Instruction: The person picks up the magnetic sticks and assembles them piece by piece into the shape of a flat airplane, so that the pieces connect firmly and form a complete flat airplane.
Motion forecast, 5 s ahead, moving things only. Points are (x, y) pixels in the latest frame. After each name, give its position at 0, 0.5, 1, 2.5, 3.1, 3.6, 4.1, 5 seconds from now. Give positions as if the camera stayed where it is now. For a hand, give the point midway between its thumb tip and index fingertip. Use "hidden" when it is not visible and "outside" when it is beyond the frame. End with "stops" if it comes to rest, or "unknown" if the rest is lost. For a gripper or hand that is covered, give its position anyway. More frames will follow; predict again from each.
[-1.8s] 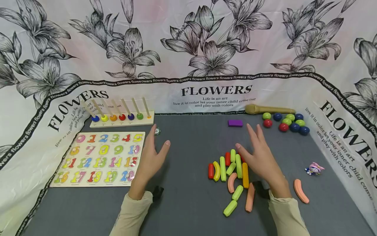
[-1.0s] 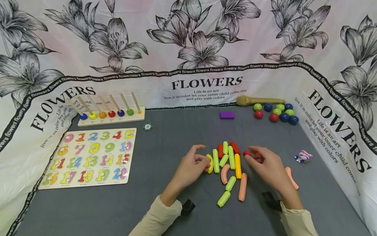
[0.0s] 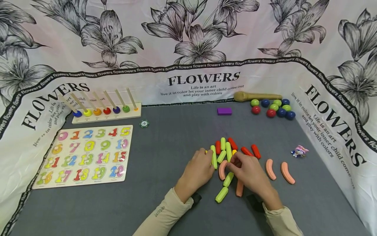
pink curved magnetic stick: (222, 170) (222, 170) (222, 170) (222, 170) (222, 170) (222, 165) (223, 160) (181, 141)
pink curved magnetic stick: (269, 169) (269, 169) (269, 169) (269, 169) hidden hidden (256, 150) (197, 135)
yellow curved magnetic stick: (208, 154) (208, 152) (203, 145) (208, 153) (215, 161) (215, 169) (215, 176) (215, 176)
left hand: (213, 159) (214, 158) (207, 143) (213, 152) (221, 160) (231, 171) (224, 161) (186, 141)
right hand: (232, 164) (243, 158) (235, 159) (225, 169) (256, 158) (270, 165) (258, 150) (201, 134)

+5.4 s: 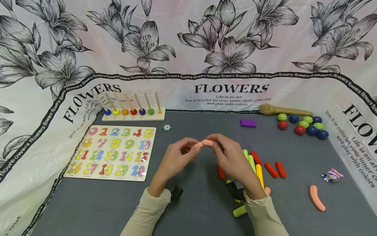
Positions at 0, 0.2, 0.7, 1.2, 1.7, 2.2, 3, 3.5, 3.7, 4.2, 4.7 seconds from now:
pink curved magnetic stick: (197, 146) (196, 145) (197, 144) (198, 146) (200, 156) (198, 167) (179, 159) stops
pink curved magnetic stick: (208, 142) (207, 143) (209, 144) (214, 140) (208, 143) (202, 149) (180, 140) (182, 142) (182, 142) (180, 140) (179, 140)
left hand: (203, 147) (202, 145) (202, 144) (204, 146) (205, 149) (204, 152) (180, 146) (181, 146) (182, 146) (180, 143) (182, 142)
right hand: (212, 142) (210, 143) (209, 141) (222, 136) (217, 139) (210, 144) (272, 141) (314, 160) (313, 158) (296, 153) (280, 163)

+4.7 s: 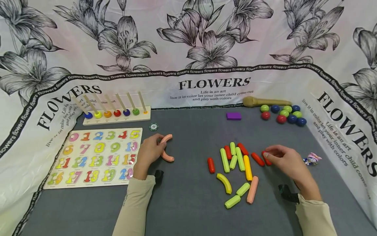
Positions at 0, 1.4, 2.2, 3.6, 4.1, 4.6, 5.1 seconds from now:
short red magnetic stick: (258, 159) (232, 150) (196, 156) (185, 158) stops
right hand: (265, 153) (233, 152) (198, 157) (188, 159) (192, 157) (227, 138) (230, 140)

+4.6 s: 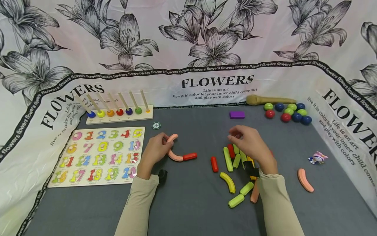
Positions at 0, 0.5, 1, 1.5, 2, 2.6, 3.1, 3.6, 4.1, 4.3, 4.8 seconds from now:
pink curved magnetic stick: (175, 157) (175, 157) (175, 157) (175, 158) (175, 163) (175, 165) stops
pink curved magnetic stick: (172, 138) (172, 137) (172, 137) (172, 139) (176, 142) (178, 144) (178, 144) hidden hidden hidden hidden
short red magnetic stick: (190, 157) (190, 157) (190, 157) (190, 158) (189, 166) (189, 170) (189, 170) (188, 168) stops
short red magnetic stick: (214, 165) (214, 165) (213, 163) (203, 149) (193, 141) (191, 143) (190, 143) (183, 142) stops
left hand: (175, 142) (175, 141) (176, 140) (176, 140) (181, 142) (183, 144) (184, 145) (186, 142) stops
right hand: (230, 137) (233, 139) (212, 162) (205, 150) (192, 142) (189, 144) (190, 144) (189, 141) (213, 125) (232, 118) (264, 113)

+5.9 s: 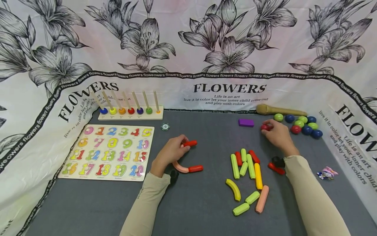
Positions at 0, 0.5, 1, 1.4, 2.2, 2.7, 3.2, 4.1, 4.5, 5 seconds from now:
pink curved magnetic stick: (181, 168) (181, 168) (181, 168) (181, 168) (181, 167) (183, 159) hidden hidden hidden hidden
short red magnetic stick: (196, 169) (196, 169) (196, 169) (196, 169) (196, 168) (195, 160) (198, 159) (197, 159) stops
red magnetic ball: (266, 127) (249, 126) (227, 130) (209, 136) (200, 140) (202, 135) stops
left hand: (193, 144) (192, 145) (192, 145) (192, 145) (193, 144) (196, 139) (202, 160) (201, 160) stops
right hand: (265, 127) (248, 126) (229, 129) (211, 136) (202, 140) (204, 135) (220, 129) (279, 127) (285, 128) (293, 130)

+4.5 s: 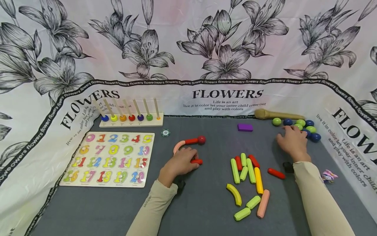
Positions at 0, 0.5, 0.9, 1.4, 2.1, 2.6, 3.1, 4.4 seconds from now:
red magnetic ball: hidden hidden (292, 136) (272, 137) (248, 139) (236, 142) (224, 145) (205, 157)
right hand: (283, 131) (291, 133) (293, 138) (271, 137) (246, 140) (235, 142) (223, 145) (205, 158)

